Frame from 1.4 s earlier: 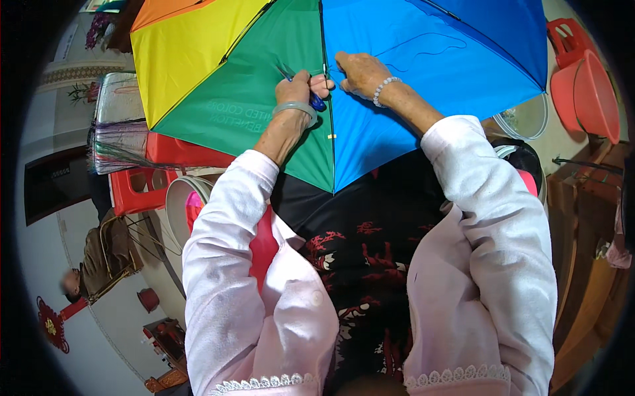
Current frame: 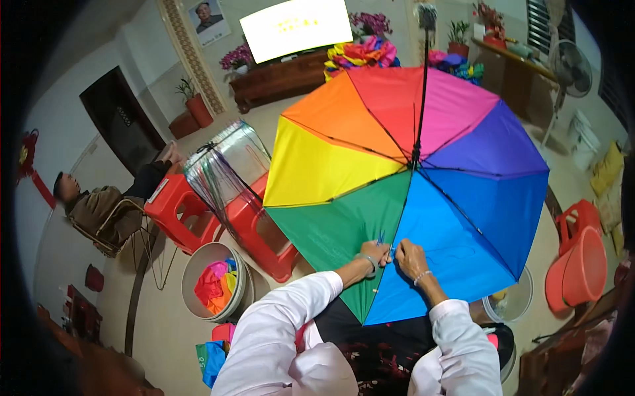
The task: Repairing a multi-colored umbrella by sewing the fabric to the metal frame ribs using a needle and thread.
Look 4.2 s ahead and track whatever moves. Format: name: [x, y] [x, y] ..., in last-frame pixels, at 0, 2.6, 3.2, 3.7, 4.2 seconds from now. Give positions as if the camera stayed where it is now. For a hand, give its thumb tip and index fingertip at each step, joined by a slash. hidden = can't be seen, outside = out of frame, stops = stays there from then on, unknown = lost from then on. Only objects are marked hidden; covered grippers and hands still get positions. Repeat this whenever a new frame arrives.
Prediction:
rainbow umbrella: [409, 183] [414, 210] [408, 205] [400, 213] [405, 220]
blue thread snips: [380, 244] [379, 216] [367, 220] [373, 220] [378, 223]
sewing needle with dark thread: [396, 252] hidden [384, 233] [407, 226] [457, 210]
left hand: [389, 243]/[387, 252] [389, 221]/[387, 223] [381, 215]/[381, 219] [383, 221]/[381, 224] [383, 225]/[381, 232]

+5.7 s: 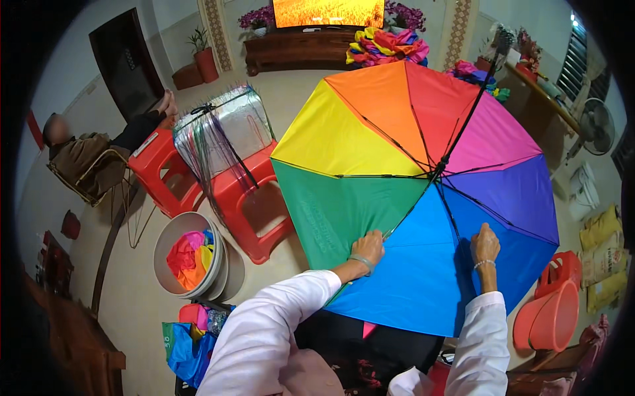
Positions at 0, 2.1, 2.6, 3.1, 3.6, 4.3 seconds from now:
rainbow umbrella: [422, 188] [413, 236] [409, 236] [408, 241] [411, 228] [407, 228]
sewing needle with dark thread: [481, 228] hidden hidden hidden [384, 244] [386, 246]

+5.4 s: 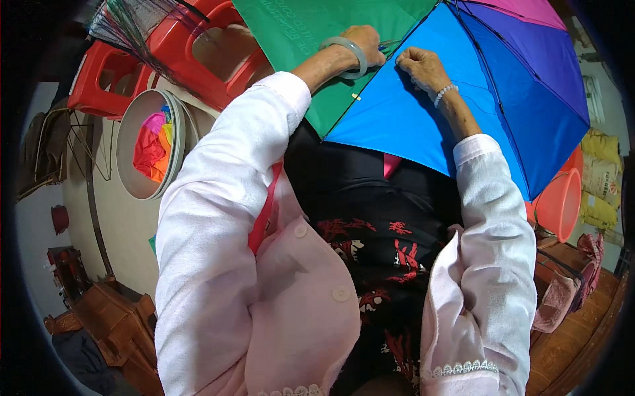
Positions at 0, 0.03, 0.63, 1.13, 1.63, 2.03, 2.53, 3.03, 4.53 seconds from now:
rainbow umbrella: [422, 40] [422, 40] [429, 39] [426, 41] [425, 41] [425, 40] [425, 40] [425, 40] [429, 20]
blue thread snips: [383, 47] [383, 46] [388, 47] [387, 50] [386, 51] [387, 56] [386, 58] [390, 61] hidden
sewing needle with dark thread: [396, 61] [396, 61] [395, 61] [393, 58] [394, 60] [398, 60] [403, 64] [404, 65] [606, 204]
left hand: [381, 59]/[366, 50] [382, 60]/[367, 51] [383, 59]/[373, 52] [381, 61]/[374, 53] [381, 64]/[372, 53] [372, 54]/[370, 53] [369, 53]/[365, 54] [378, 55]/[374, 54] [329, 17]/[323, 16]
right hand: [398, 58]/[402, 65] [398, 58]/[401, 65] [399, 59]/[401, 62] [395, 57]/[401, 62] [398, 59]/[401, 65] [401, 59]/[405, 66] [406, 63]/[411, 70] [407, 63]/[411, 68] [609, 201]/[606, 199]

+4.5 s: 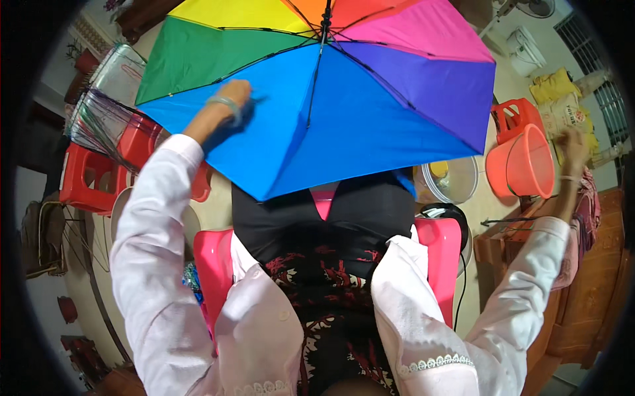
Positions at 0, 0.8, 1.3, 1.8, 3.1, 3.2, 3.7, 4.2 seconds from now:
rainbow umbrella: [322, 69] [311, 51] [314, 66] [315, 102] [317, 106] [323, 106] [318, 113] [310, 122]
blue thread snips: hidden [305, 117] [310, 127] [289, 122] [279, 123] [282, 121] [284, 120] [271, 121]
sewing needle with dark thread: [566, 134] [480, 113] [370, 60] [321, 111] [316, 135] [374, 113] [489, 78] [305, 129]
left hand: [247, 100]/[244, 100] [305, 126]/[294, 125] [307, 132]/[301, 135] [302, 126]/[302, 135] [295, 128]/[295, 134] [293, 126]/[295, 133] [293, 126]/[296, 131] [286, 124]/[292, 131]
right hand: [566, 129]/[563, 129] [483, 113]/[483, 115] [375, 64]/[375, 63] [326, 117]/[326, 116] [332, 138]/[340, 137] [376, 126]/[387, 126] [479, 83]/[478, 77] [310, 126]/[309, 131]

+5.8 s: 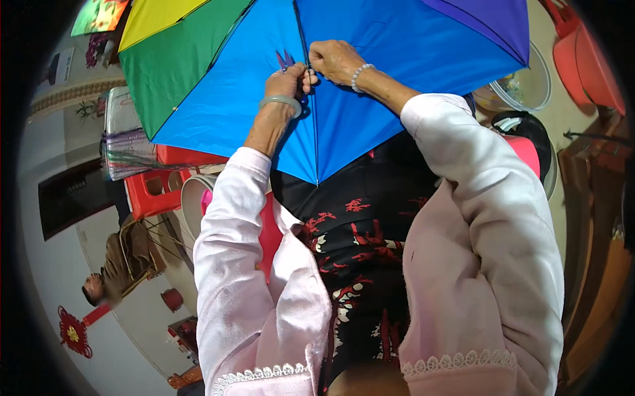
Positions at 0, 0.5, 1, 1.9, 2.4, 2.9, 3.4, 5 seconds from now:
rainbow umbrella: [313, 40] [379, 15] [324, 35] [314, 43] [314, 46] [314, 45] [314, 41] [321, 42]
blue thread snips: [287, 65] [343, 22] [299, 54] [288, 62] [279, 70] [284, 73] [283, 70] [293, 58]
sewing needle with dark thread: [310, 59] outside hidden [311, 51] [317, 55] [319, 55] [319, 55] hidden
left hand: [302, 62]/[308, 72] [367, 17]/[366, 29] [321, 52]/[319, 60] [308, 61]/[309, 66] [294, 64]/[303, 70] [294, 63]/[300, 69] [296, 62]/[306, 67] [320, 50]/[322, 54]

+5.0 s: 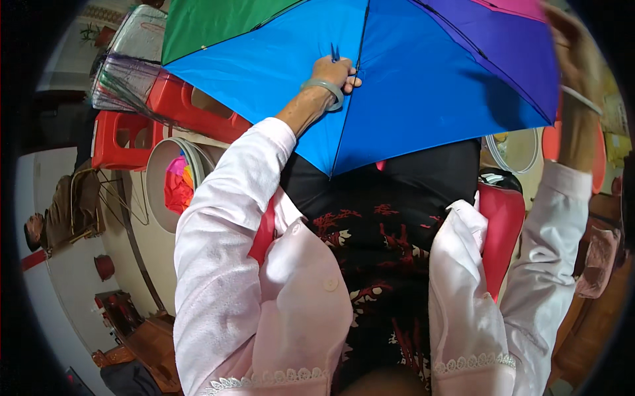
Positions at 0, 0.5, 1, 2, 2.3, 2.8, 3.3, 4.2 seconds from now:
rainbow umbrella: [367, 54] [371, 36] [370, 24] [371, 29] [369, 29] [373, 20] [372, 19] [368, 32]
blue thread snips: [335, 57] [343, 50] [344, 46] [333, 36] [340, 44] [350, 37] [318, 31] [322, 37]
sewing needle with dark thread: hidden hidden hidden [538, 36] [561, 70] hidden [345, 46] hidden
left hand: [364, 61]/[363, 65] [346, 62]/[341, 60] [354, 50]/[352, 51] [350, 44]/[343, 51] [349, 53]/[338, 52] [355, 48]/[351, 43] [338, 32]/[340, 39] [343, 43]/[340, 52]

